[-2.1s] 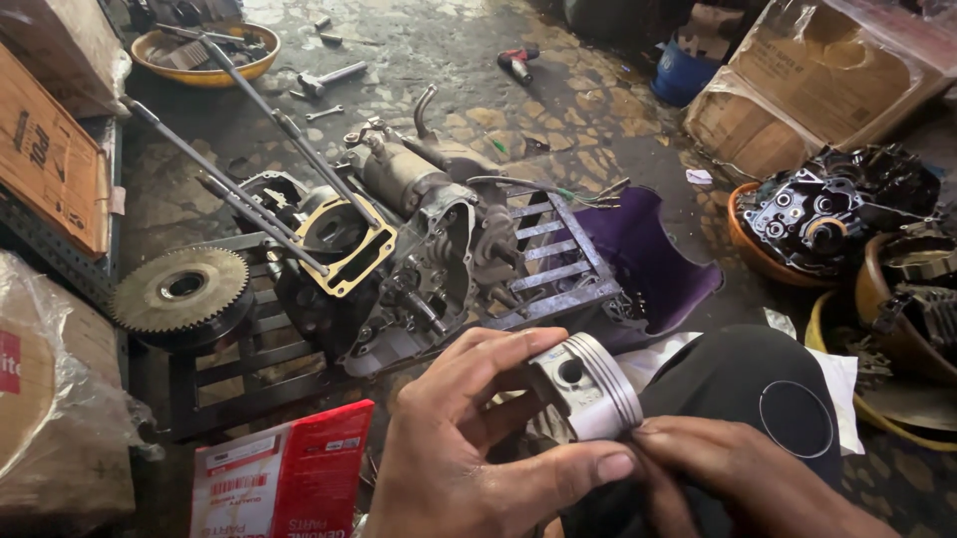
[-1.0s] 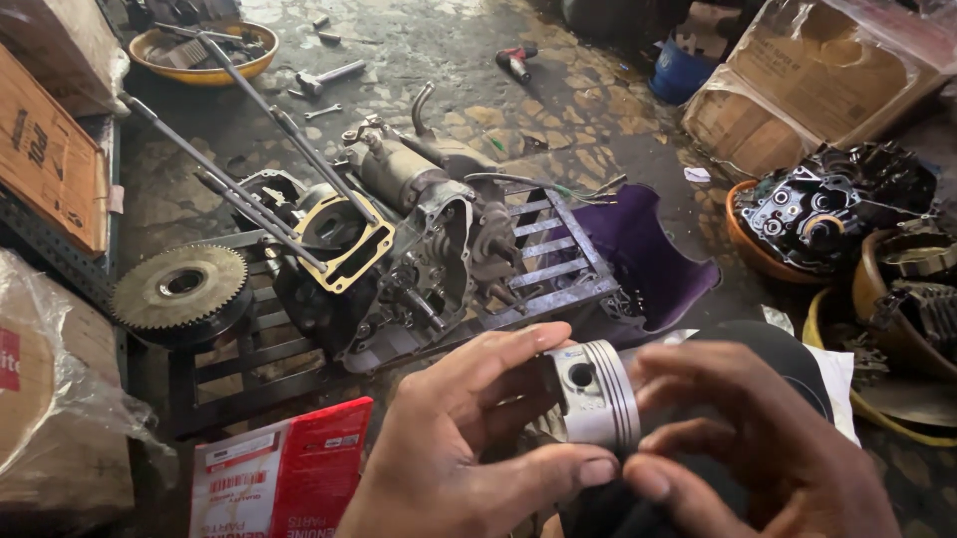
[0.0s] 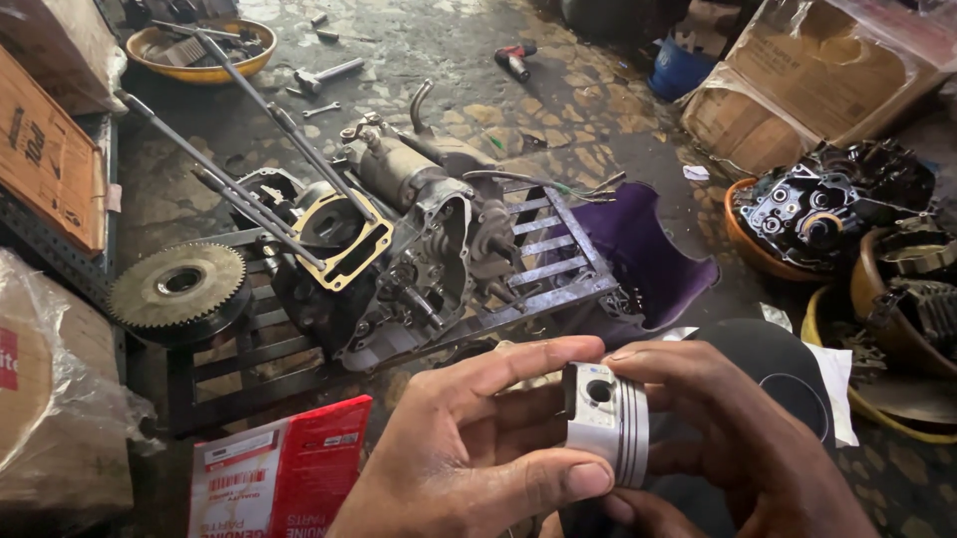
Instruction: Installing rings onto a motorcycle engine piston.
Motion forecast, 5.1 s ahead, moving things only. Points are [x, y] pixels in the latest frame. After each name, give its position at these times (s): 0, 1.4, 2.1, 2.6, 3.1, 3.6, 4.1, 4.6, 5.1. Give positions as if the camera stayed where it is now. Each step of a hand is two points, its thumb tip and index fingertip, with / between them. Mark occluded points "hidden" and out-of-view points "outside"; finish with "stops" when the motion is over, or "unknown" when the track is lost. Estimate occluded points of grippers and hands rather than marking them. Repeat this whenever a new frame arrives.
silver engine piston: [606, 423] [557, 374] [543, 400] [552, 466] [537, 490] [528, 479] [527, 469] [527, 477] [532, 481]
thin metal piston ring: [791, 409] [791, 409] [807, 379] [709, 462] [540, 481] [511, 474] [504, 477] [511, 487] [508, 492]
left hand: [591, 471]/[595, 353] [516, 354]/[570, 362] [502, 351]/[543, 369] [558, 404]/[528, 453] [562, 442]/[541, 480] [550, 423]/[553, 467] [543, 409]/[543, 460] [543, 416]/[540, 465] [553, 420]/[541, 472]
right hand: [612, 492]/[608, 366] outside/[810, 525] [811, 385]/[816, 380] [752, 460]/[725, 427] [613, 473]/[589, 450] [596, 459]/[575, 439] [592, 454]/[571, 423] [586, 455]/[563, 429] [599, 469]/[577, 455]

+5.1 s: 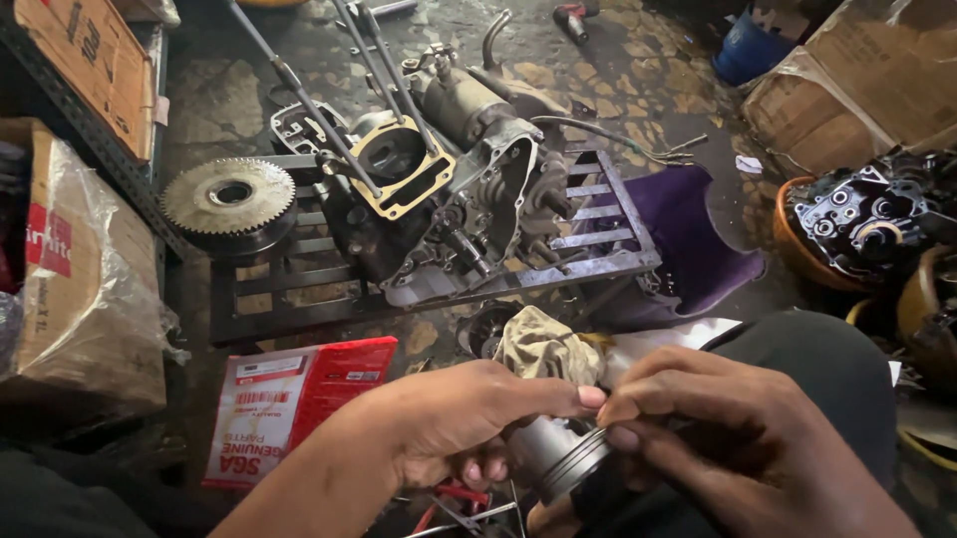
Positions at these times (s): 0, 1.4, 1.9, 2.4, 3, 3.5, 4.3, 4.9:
silver engine piston: [558, 454] [556, 460] [557, 463] [558, 464] [565, 439] [568, 377] [579, 392] [603, 372]
thin metal piston ring: [577, 460] [575, 469] [576, 472] [577, 474] [589, 441] [585, 380] [596, 404] [617, 377]
left hand: [588, 396]/[566, 447] [592, 406]/[577, 447] [592, 408]/[580, 449] [586, 410]/[561, 456] [576, 432]/[568, 461] [559, 384]/[586, 379] [560, 398]/[595, 336] [608, 425]/[614, 348]
right hand: [630, 451]/[608, 435] [621, 463]/[613, 437] [625, 462]/[610, 432] [624, 465]/[603, 442] [629, 463]/[608, 427] [596, 447]/[598, 420] [629, 462]/[638, 451] [660, 456]/[648, 422]

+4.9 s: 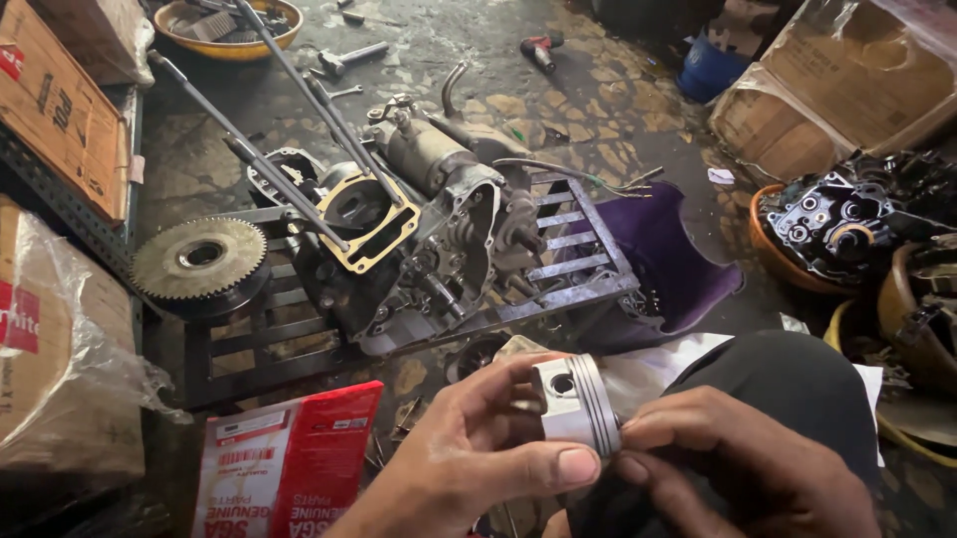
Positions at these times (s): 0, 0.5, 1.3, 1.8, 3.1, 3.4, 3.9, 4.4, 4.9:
silver engine piston: [577, 407] [571, 392] [575, 389] [569, 387] [571, 391] [575, 391] [598, 425] [604, 439] [601, 445]
thin metal piston ring: [598, 405] [591, 388] [593, 382] [588, 379] [589, 383] [592, 384] [618, 423] [623, 441] [621, 450]
left hand: [580, 463]/[590, 379] [587, 441]/[577, 367] [584, 431]/[585, 376] [577, 423]/[561, 356] [578, 429]/[565, 357] [582, 435]/[568, 358] [585, 451]/[578, 371] [588, 466]/[592, 378] [582, 469]/[590, 381]
right hand: [647, 482]/[632, 449] [641, 450]/[635, 422] [606, 453]/[640, 414] [615, 441]/[631, 416] [625, 450]/[617, 410] [629, 446]/[624, 412] [634, 473]/[634, 364] [622, 491]/[605, 390] [616, 507]/[599, 408]

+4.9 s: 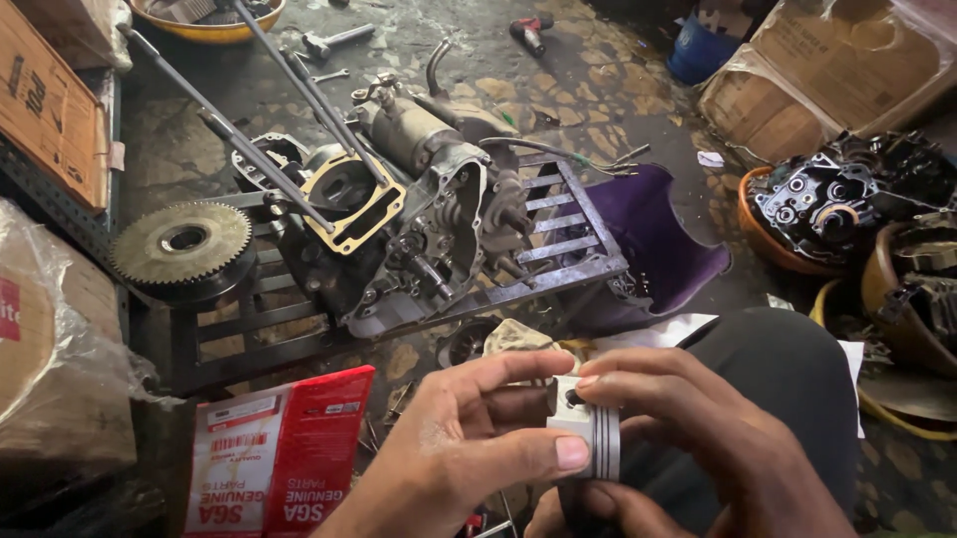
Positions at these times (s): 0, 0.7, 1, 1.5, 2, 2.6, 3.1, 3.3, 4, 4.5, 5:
silver engine piston: [585, 427] [580, 444] [575, 438] [583, 439] [589, 454] [592, 468] [588, 454] [592, 458] [602, 455] [614, 427] [602, 428]
left hand: [564, 450]/[574, 365] [555, 407]/[576, 438] [531, 364]/[560, 466] [567, 412]/[576, 421] [570, 419]/[571, 436] [570, 416]/[555, 457] [575, 437]/[565, 424] [583, 456]/[568, 426] [589, 473]/[582, 417] [566, 495]/[602, 413] [587, 484]/[589, 375]
right hand: [599, 489]/[583, 390] [599, 500]/[588, 385] [605, 503]/[581, 375] [606, 495]/[575, 395] [606, 520]/[590, 394] [609, 522]/[592, 405] [623, 489]/[587, 391] [622, 496]/[587, 399] [629, 495]/[605, 396] [633, 483]/[600, 370] [612, 497]/[608, 373]

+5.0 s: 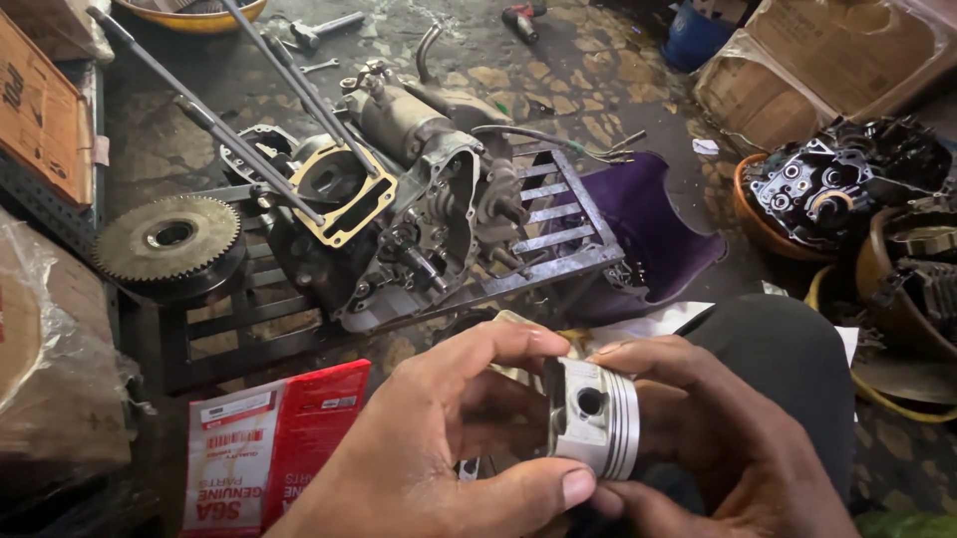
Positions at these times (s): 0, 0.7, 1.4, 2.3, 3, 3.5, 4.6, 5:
silver engine piston: [594, 418] [591, 421] [600, 424] [607, 430] [604, 422] [584, 416] [579, 419] [563, 396]
left hand: [578, 476]/[581, 365] [569, 484]/[575, 367] [551, 485]/[589, 388] [579, 485]/[585, 367] [565, 486]/[583, 375] [571, 462]/[559, 346] [556, 480]/[556, 356] [535, 465]/[541, 338]
right hand: [604, 488]/[600, 363] [596, 491]/[592, 377] [620, 480]/[604, 361] [612, 496]/[599, 378] [671, 434]/[631, 359] [604, 478]/[611, 367] [588, 487]/[589, 375] [610, 481]/[617, 334]

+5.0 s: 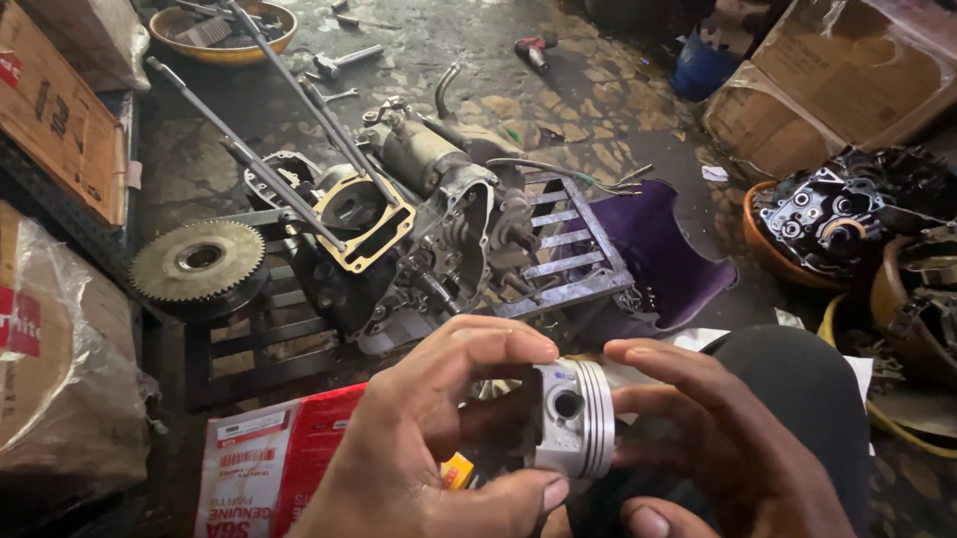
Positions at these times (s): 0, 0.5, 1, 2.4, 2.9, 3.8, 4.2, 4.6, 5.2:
silver engine piston: [576, 418] [551, 412] [539, 400] [488, 319] [536, 342] [537, 352] [547, 372] [564, 381] [594, 414]
left hand: [550, 485]/[553, 362] [527, 401]/[543, 358] [487, 348]/[539, 415] [422, 295]/[516, 340] [469, 325]/[541, 329] [554, 424]/[481, 326] [558, 433]/[498, 388] [566, 438]/[511, 425] [576, 489]/[536, 369]
right hand: [622, 503]/[628, 357] [640, 490]/[633, 366] [651, 489]/[649, 368] [621, 508]/[613, 380] [620, 512]/[612, 386] [621, 511]/[615, 392] [679, 496]/[634, 399] [632, 498]/[622, 379] [627, 477]/[612, 359]

